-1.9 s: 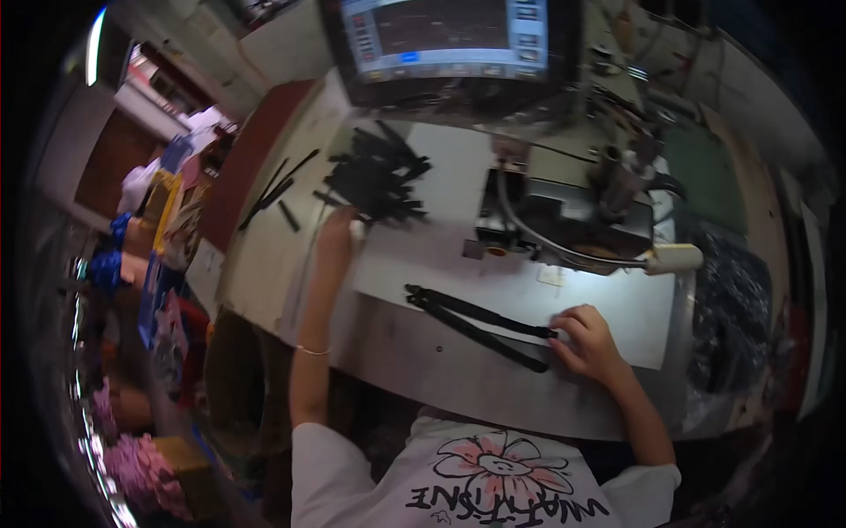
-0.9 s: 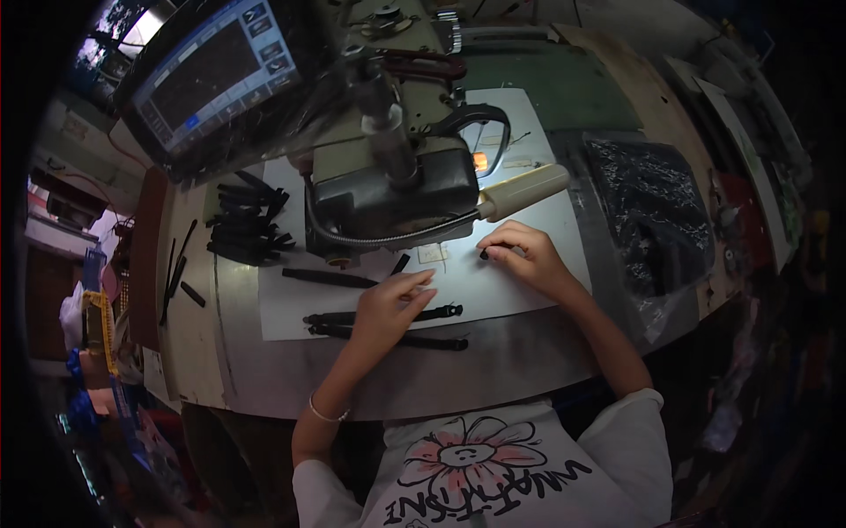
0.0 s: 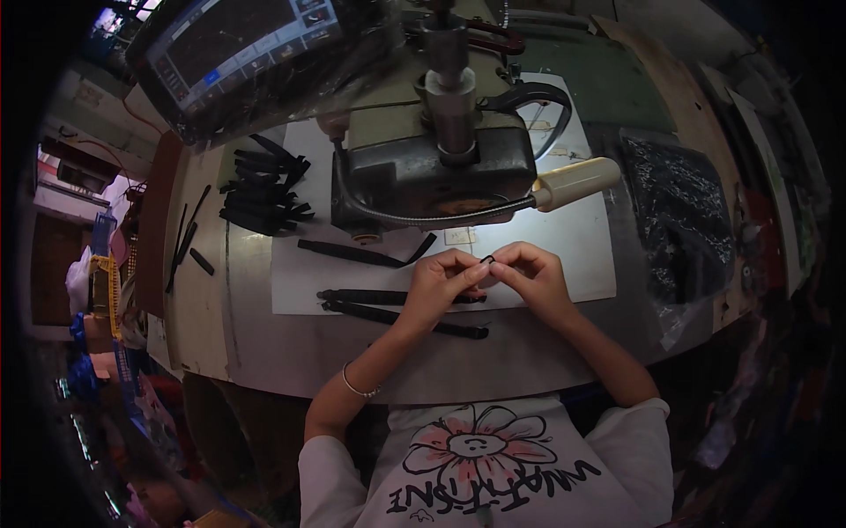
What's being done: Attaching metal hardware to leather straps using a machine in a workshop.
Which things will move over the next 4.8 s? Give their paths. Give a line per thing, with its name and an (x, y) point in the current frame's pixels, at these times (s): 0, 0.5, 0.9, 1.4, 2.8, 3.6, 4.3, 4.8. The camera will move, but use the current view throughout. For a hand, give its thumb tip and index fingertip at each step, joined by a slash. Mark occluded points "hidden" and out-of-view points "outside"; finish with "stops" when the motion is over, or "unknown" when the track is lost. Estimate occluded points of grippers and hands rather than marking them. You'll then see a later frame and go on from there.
black strap: (370, 256) (369, 258) (387, 258) (423, 270) (407, 271) (401, 272) (402, 270) (401, 263)
small black buckle: (486, 261) (433, 287) (446, 283) (463, 278) (488, 249) (480, 253) (475, 270) (477, 247)
left hand: (482, 266)/(485, 268) (361, 267)/(358, 241) (382, 263)/(384, 249) (439, 269)/(442, 261) (467, 258)/(460, 252) (469, 261)/(463, 257) (468, 277)/(467, 259) (455, 258)/(458, 241)
right hand: (496, 267)/(494, 264) (444, 287)/(446, 283) (443, 276)/(441, 271) (472, 284)/(478, 282) (490, 257)/(500, 258) (483, 263)/(491, 262) (481, 274)/(478, 268) (480, 245)/(481, 250)

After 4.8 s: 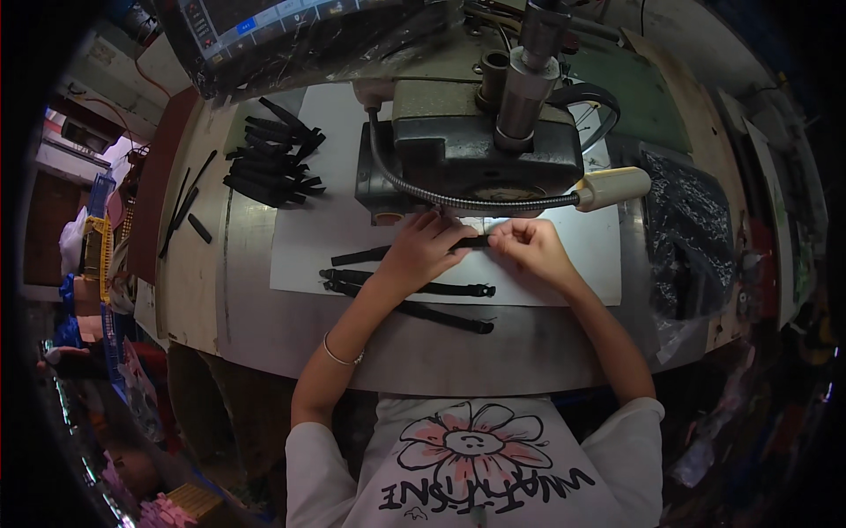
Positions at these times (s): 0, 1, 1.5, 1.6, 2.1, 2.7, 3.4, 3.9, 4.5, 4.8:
black strap: (410, 248) (410, 217) (411, 213) (411, 214) (415, 214) (410, 213) (411, 218) (440, 235) (414, 279) (403, 277)
small black buckle: (489, 240) hidden hidden hidden hidden hidden hidden hidden hidden (325, 278)
left hand: (465, 249)/(471, 232) (457, 232)/(476, 219) (455, 232)/(474, 220) (457, 233)/(478, 219) (452, 234)/(476, 218) (440, 241)/(468, 216) (442, 244)/(468, 220) (465, 243)/(487, 253) (378, 296)/(381, 309) (318, 269)/(317, 278)
right hand: (492, 239)/(492, 243) (492, 218)/(507, 201) (498, 222)/(492, 209) (497, 224)/(492, 211) (499, 225)/(489, 211) (497, 222)/(497, 210) (500, 231)/(506, 217) (497, 246)/(500, 239) (383, 202)/(391, 191) (437, 251)/(438, 256)

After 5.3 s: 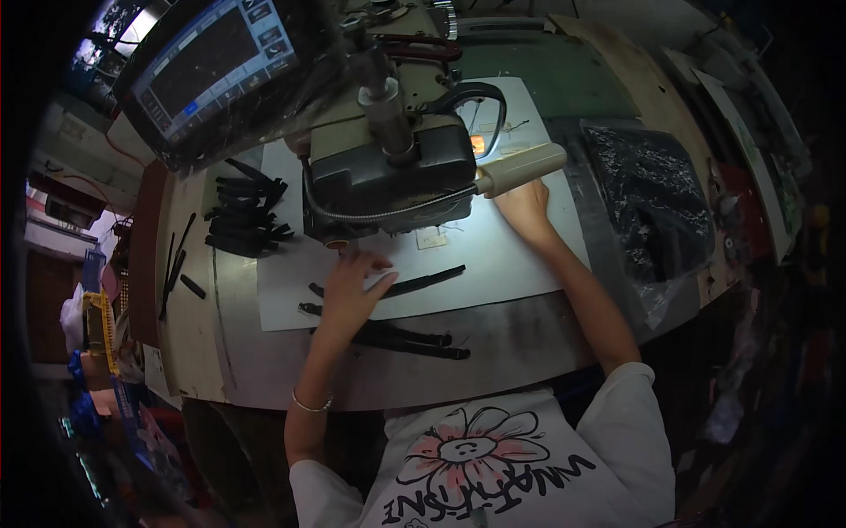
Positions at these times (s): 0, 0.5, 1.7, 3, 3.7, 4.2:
black strap: (394, 288) (381, 293) (381, 282) stops
small black buckle: hidden (464, 288) (465, 259) hidden (454, 264) (453, 266)
left hand: (392, 276)/(382, 265) (454, 284)/(439, 266) (451, 271)/(443, 270) (449, 274)/(443, 273) (447, 271)/(442, 272) (444, 275)/(436, 267)
right hand: (489, 179)/(500, 180) (474, 287)/(475, 280) (469, 268)/(478, 265) unknown

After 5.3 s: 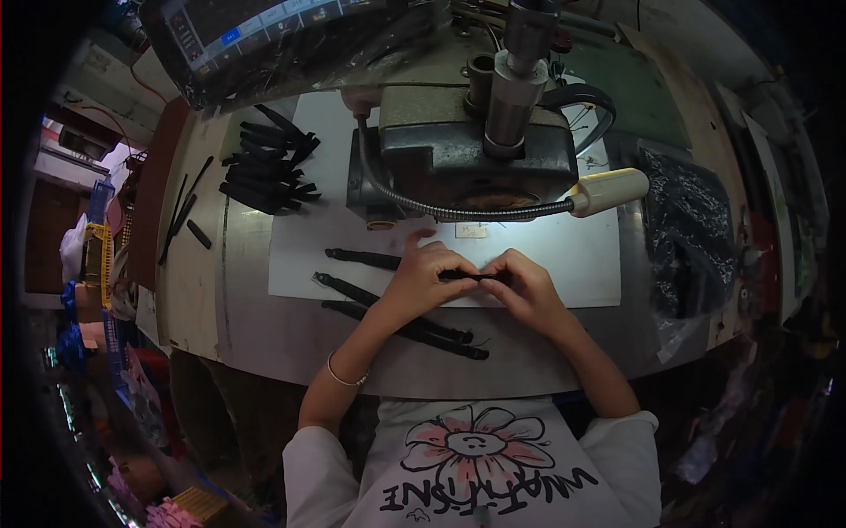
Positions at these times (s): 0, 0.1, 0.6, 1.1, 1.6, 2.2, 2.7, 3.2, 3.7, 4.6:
black strap: (400, 264) (402, 263) (404, 249) (403, 228) (401, 236) (402, 234) (404, 230) (401, 229) (400, 228) (411, 219)
small black buckle: (329, 252) (331, 250) (335, 255) (337, 246) (338, 254) (337, 256) (336, 251) (334, 234) (335, 223) (335, 216)
small black buckle: (486, 276) (488, 278) (489, 237) (490, 211) hidden hidden hidden hidden hidden hidden
left hand: (473, 285)/(468, 274) (474, 287)/(469, 276) (450, 249)/(462, 232) (448, 230)/(471, 214) (450, 236)/(470, 220) (456, 235)/(474, 221) (452, 240)/(472, 218) (446, 253)/(462, 230) (443, 247)/(461, 227) (458, 243)/(464, 220)
right hand: (488, 282)/(490, 276) (491, 280)/(493, 275) (491, 234)/(494, 238) (486, 209)/(494, 191) (500, 221)/(501, 210) (493, 226)/(493, 209) (493, 227)/(494, 215) (505, 238)/(497, 227) (502, 235)/(502, 227) (493, 227)/(496, 213)

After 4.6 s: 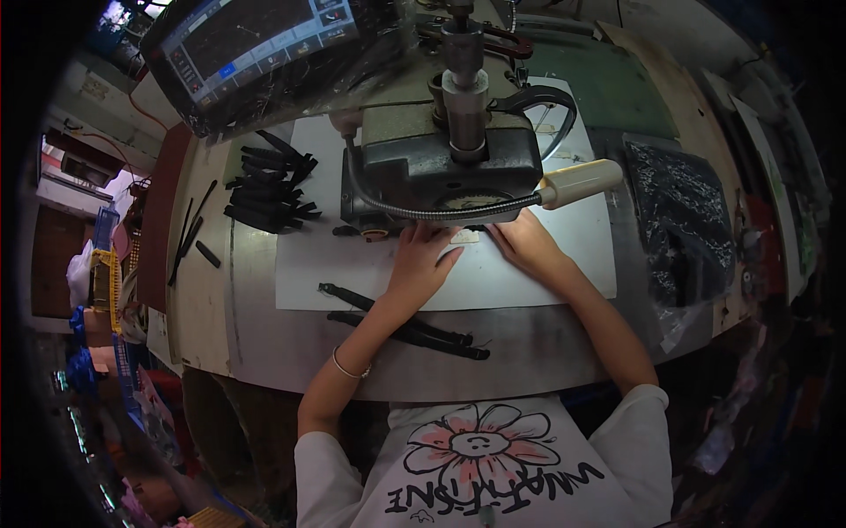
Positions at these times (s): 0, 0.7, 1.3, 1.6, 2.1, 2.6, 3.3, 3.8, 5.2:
black strap: (407, 230) (414, 282) (399, 315) stops
handful of black buckles: hidden hidden hidden hidden hidden (637, 226) (557, 219) hidden (567, 223)
left hand: (454, 250)/(458, 227) (430, 296)/(417, 279) (245, 246)/(244, 223) (261, 244)/(260, 232) (296, 252)/(297, 243) (275, 230)/(277, 217) (281, 237)/(279, 225) (391, 280)/(395, 270) (488, 281)/(484, 279)
right hand: (486, 232)/(488, 218) (488, 300)/(485, 293) (509, 285)/(511, 279) (657, 258)/(665, 246) (665, 227)/(670, 242) (629, 220)/(631, 225) (578, 217)/(577, 209) (527, 226)/(533, 219) (496, 287)/(494, 276)

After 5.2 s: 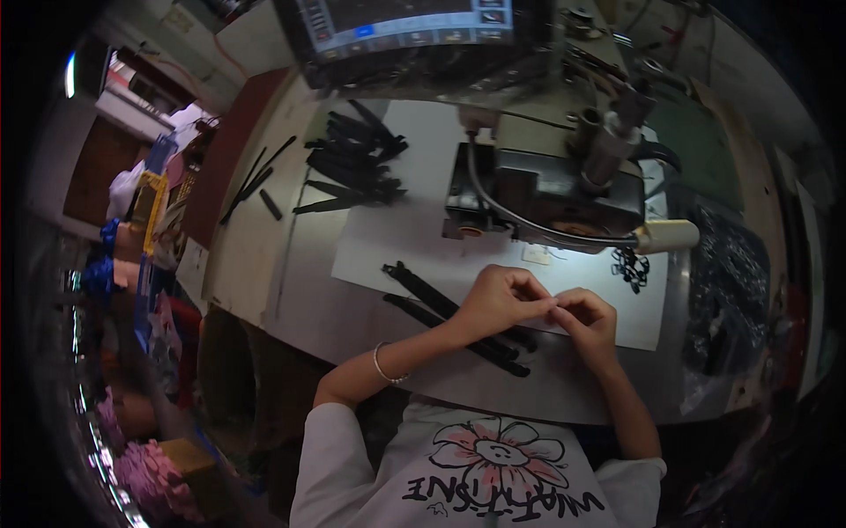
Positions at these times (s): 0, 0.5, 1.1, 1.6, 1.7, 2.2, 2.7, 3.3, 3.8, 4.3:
black strap: (337, 203) (339, 199) (463, 261) (475, 262) (477, 262) (487, 277) (495, 283) (482, 274) stops
small black buckle: (555, 305) (547, 304) (557, 295) (525, 302) (518, 294) (529, 304) (540, 314) (553, 290) (557, 280) (550, 283)
left hand: (549, 304)/(545, 301) (337, 203)/(330, 200) (461, 270)/(480, 253) (492, 278)/(481, 256) (498, 280)/(486, 263) (507, 292)/(500, 276) (509, 304)/(517, 290) (539, 288)/(534, 283) stops
right hand: (554, 312)/(554, 301) (554, 307)/(558, 306) (565, 297)/(564, 297) (539, 304)/(540, 301) (527, 296)/(529, 292) (532, 319)/(532, 310) (549, 316)/(553, 311) (561, 289)/(562, 291) (557, 289)/(566, 291) (551, 295)/(560, 295)

